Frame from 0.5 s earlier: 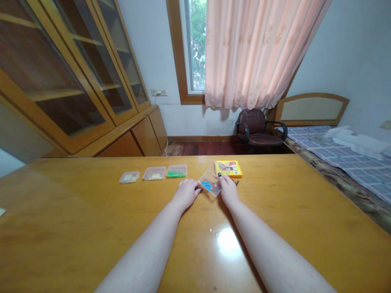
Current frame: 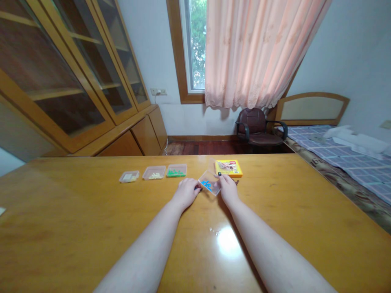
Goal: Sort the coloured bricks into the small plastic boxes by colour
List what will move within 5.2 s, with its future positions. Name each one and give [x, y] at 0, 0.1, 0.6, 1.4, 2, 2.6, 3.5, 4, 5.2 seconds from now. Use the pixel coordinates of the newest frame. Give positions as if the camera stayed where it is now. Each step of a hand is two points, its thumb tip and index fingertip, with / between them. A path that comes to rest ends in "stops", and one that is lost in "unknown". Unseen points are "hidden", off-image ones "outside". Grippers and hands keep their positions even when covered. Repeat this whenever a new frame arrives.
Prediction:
left hand: [200, 189]/[200, 189] [200, 190]/[200, 189] [195, 185]/[191, 184] [201, 191]/[193, 188] [197, 189]/[193, 189] [195, 186]/[192, 189] [195, 186]/[193, 189] [197, 188]/[194, 189] [198, 187]/[195, 175]

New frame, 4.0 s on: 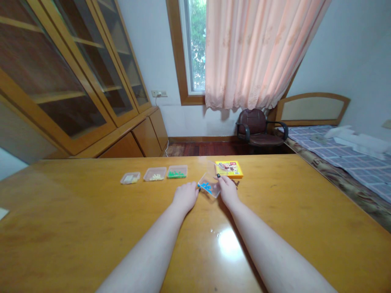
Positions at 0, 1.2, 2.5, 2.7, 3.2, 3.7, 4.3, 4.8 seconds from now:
bunch of small blue bricks: [199, 186] [194, 199] stops
left hand: [198, 190]/[195, 190] [199, 188]/[195, 176] [201, 191]/[202, 190] stops

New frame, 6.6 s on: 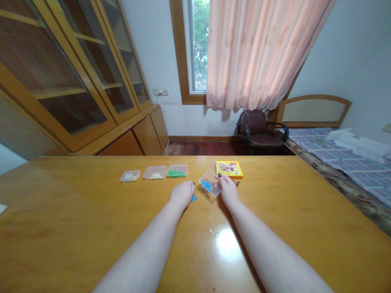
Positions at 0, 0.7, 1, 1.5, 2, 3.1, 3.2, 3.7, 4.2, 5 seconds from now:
bunch of small blue bricks: [194, 198] [194, 198] [193, 195] [196, 188] [199, 182] [206, 185] [206, 185] [206, 186] [204, 191] [205, 190]
left hand: [193, 184]/[191, 190] [192, 180]/[191, 179] [198, 194]/[189, 196] [196, 190]/[192, 194] [195, 181]/[194, 187] [197, 195]/[188, 195] [198, 195]/[190, 195] [195, 190]/[192, 194] stops

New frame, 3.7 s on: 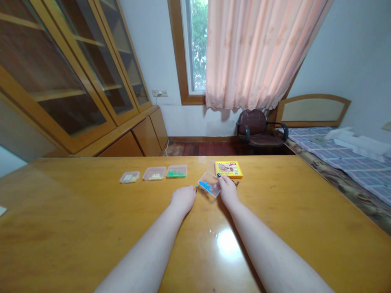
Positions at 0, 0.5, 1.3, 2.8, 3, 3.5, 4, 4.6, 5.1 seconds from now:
left hand: [195, 191]/[192, 195] [196, 189]/[193, 193] [194, 190]/[192, 194] [195, 193]/[192, 195] [195, 189]/[193, 191] [196, 187]/[191, 176] [211, 200]/[202, 184] [198, 202]/[191, 189] [205, 195]/[200, 183]
right hand: [219, 177]/[217, 184] [215, 180]/[213, 184] [216, 179]/[213, 183] [219, 177]/[217, 183] [218, 178]/[216, 185] [222, 176]/[218, 179] [223, 174]/[219, 177] stops

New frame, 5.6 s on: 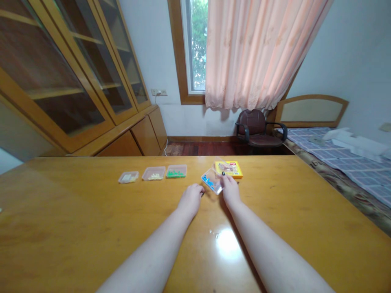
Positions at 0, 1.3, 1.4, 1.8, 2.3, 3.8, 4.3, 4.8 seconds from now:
left hand: [202, 193]/[205, 193] [202, 192]/[196, 192] [202, 192]/[197, 192] [197, 186]/[195, 190] [195, 181]/[195, 182] unknown
right hand: [223, 175]/[218, 177] [223, 175]/[218, 177] [222, 175]/[219, 178] [222, 175]/[218, 177] [225, 174]/[220, 176] [220, 174]/[212, 180] [230, 170]/[213, 172] unknown

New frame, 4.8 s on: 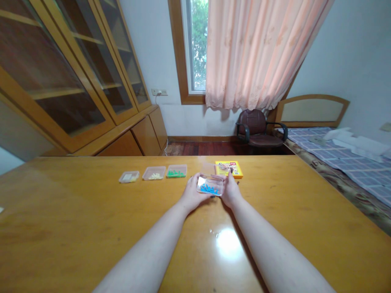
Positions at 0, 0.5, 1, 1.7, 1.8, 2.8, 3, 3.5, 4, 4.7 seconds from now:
clear plastic box for blue bricks: [210, 185] [208, 182] [208, 181] [203, 183] [203, 180] [194, 170] stops
yellow box with picture label: [229, 169] [229, 169] [229, 169] [229, 169] [229, 169] [229, 169] [229, 169] [227, 168] [224, 165] [219, 167]
bunch of small blue bricks: [208, 189] [207, 187] [206, 187] [203, 187] [205, 185] [197, 173] [193, 172] stops
left hand: [211, 195]/[203, 175] [208, 190]/[200, 173] [203, 182]/[201, 172] [196, 183]/[192, 176] [201, 187]/[200, 179] [203, 181]/[195, 168] [209, 183]/[211, 172] [223, 179]/[216, 168] [214, 171]/[210, 162] [215, 172]/[206, 161]

